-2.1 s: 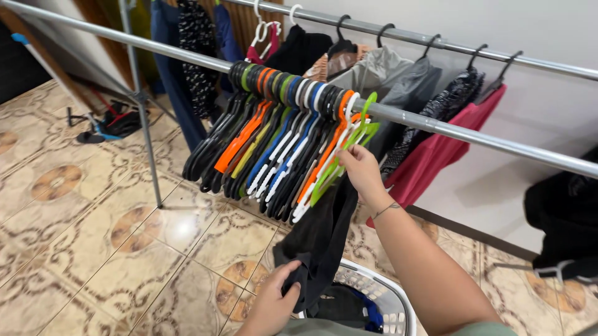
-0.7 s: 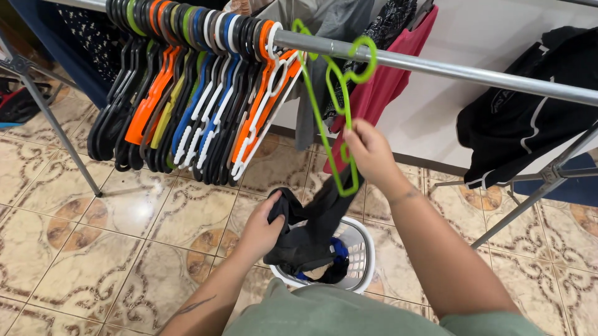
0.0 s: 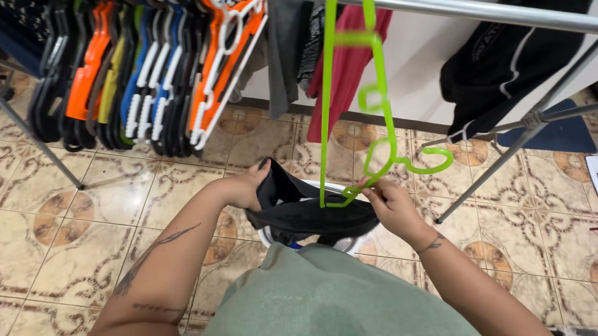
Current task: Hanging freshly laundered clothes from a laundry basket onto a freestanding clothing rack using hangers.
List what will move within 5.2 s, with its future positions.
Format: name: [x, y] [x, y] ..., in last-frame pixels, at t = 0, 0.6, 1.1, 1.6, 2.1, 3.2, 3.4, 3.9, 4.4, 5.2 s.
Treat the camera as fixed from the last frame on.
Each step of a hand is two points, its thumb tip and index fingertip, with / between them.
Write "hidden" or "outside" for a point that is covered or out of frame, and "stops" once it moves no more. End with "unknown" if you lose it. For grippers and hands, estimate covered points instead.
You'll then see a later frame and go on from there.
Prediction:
lime green hanger: [360, 121] [370, 177] [441, 214] [453, 204] [416, 164] [499, 4] outside outside outside hidden
dark grey top: [313, 213] [335, 208] [356, 203] [406, 237] [364, 219] [425, 89] [439, 72] [430, 73] [442, 49] [442, 49]
left hand: [259, 212]/[267, 158] [302, 179]/[306, 136] [330, 173]/[328, 152] [357, 222]/[359, 212] [326, 187]/[327, 177] [456, 57]/[448, 30] [454, 49]/[447, 29] [455, 61]/[453, 52] [421, 88]/[417, 81] [295, 292]/[290, 286]
right hand: [366, 191]/[361, 186] [428, 214]/[425, 206] [491, 226]/[472, 217] [510, 209]/[499, 195] [456, 199]/[442, 192] [473, 65]/[472, 55] [492, 37]/[496, 26] [498, 26]/[504, 12] [488, 43]/[516, 16] [339, 241]/[330, 233]

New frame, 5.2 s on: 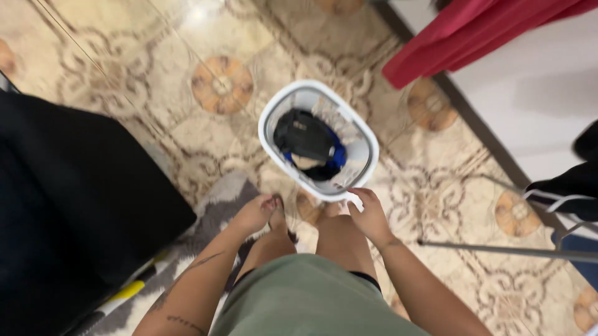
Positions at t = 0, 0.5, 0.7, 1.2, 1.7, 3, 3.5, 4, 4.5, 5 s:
beige tank top: [305, 161] [305, 161] [305, 161] [316, 164] [337, 167] [392, 150] [425, 161] [401, 133] [481, 191] [493, 206]
black garment: [305, 135] [305, 135] [305, 135] [299, 134] [353, 129] [321, 148] stops
left hand: [271, 206]/[270, 197] [299, 172]/[296, 161] [303, 171]/[301, 161] [300, 174]/[289, 152] [321, 131]/[317, 120] [376, 145]/[384, 134] [462, 109]/[473, 109] [476, 41]/outside [442, 86]/[446, 92] [508, 190]/[508, 160]
right hand: [350, 203]/[348, 188] [319, 167]/[315, 165] [312, 161]/[310, 157] [316, 154]/[317, 150] [387, 121]/[385, 116] [473, 121]/[459, 120] [479, 182]/[513, 159] [529, 202]/[512, 199] outside outside

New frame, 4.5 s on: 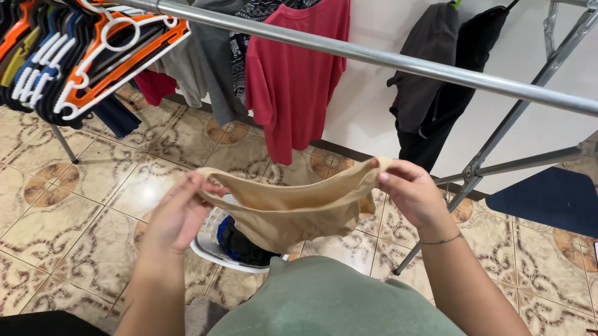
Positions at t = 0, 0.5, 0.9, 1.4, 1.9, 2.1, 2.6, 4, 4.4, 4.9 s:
beige tank top: [294, 210] [317, 215] [318, 214] [320, 200] [253, 233] [244, 204] [238, 170] [276, 226] [292, 230] [298, 224]
left hand: [192, 177]/[198, 177] [259, 203]/[260, 189] [266, 204]/[269, 180] [267, 223]/[268, 206] [236, 187]/[243, 191] [247, 178]/[243, 184] [159, 132]/[179, 127] [276, 207]/[270, 192] [269, 226]/[274, 212] [276, 236]/[272, 214]
right hand: [385, 176]/[376, 167] [368, 185]/[361, 171] [369, 182]/[352, 184] [361, 158]/[344, 135] [304, 204]/[301, 206] [304, 227]/[293, 222] [305, 192]/[300, 194] [309, 204]/[307, 206] [313, 226]/[303, 195] [318, 223]/[313, 223]

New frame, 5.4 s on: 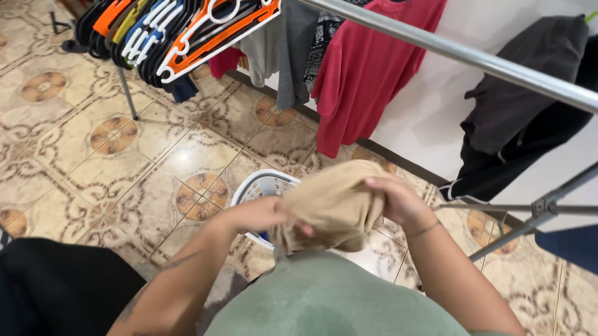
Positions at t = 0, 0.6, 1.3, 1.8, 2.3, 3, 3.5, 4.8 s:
beige tank top: [332, 205] [266, 205] [261, 184] [271, 193] [286, 198] [331, 200] [298, 186] [217, 112]
white plastic hanger: [222, 33] [222, 33] [222, 33] [222, 33] [222, 33] [222, 33] [222, 33] [206, 27]
left hand: [296, 226]/[304, 222] [280, 179]/[306, 189] [256, 191]/[256, 186] [262, 163]/[274, 151] [288, 179]/[304, 167] [270, 228]/[271, 222] [210, 172]/[219, 173] [197, 156]/[203, 151]
right hand: [370, 180]/[351, 179] [277, 208]/[276, 197] [272, 179]/[261, 166] [273, 219]/[270, 216] [302, 179]/[295, 175] [390, 146]/[374, 144] [368, 136]/[363, 120] [236, 69]/[236, 74]

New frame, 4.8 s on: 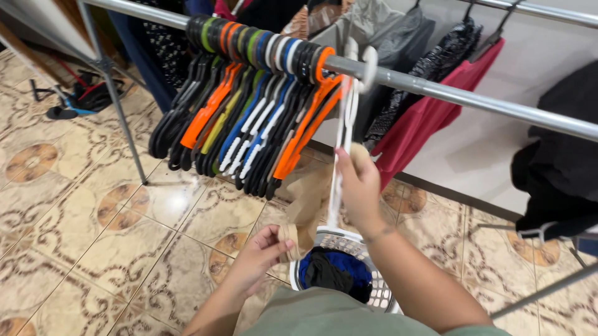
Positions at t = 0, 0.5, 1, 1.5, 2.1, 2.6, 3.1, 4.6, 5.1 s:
beige tank top: [313, 196] [357, 260] [376, 283] [429, 314] [408, 280] [350, 261] [356, 287] [445, 147] [485, 168]
white plastic hanger: [346, 131] [420, 239] [489, 295] outside [478, 251] [433, 251] [454, 266] [578, 86] [589, 99]
left hand: [289, 244]/[290, 235] [299, 202]/[298, 183] [348, 209]/[340, 189] [435, 276]/[436, 261] [359, 221]/[365, 213] [331, 213]/[340, 209] [347, 211]/[360, 207] [423, 206]/[435, 201] [428, 258]/[430, 254]
right hand: [341, 153]/[336, 156] [489, 289]/[467, 284] outside outside outside [529, 315]/[525, 305] outside/[538, 335] [549, 137]/[555, 118] [531, 192]/[563, 171]

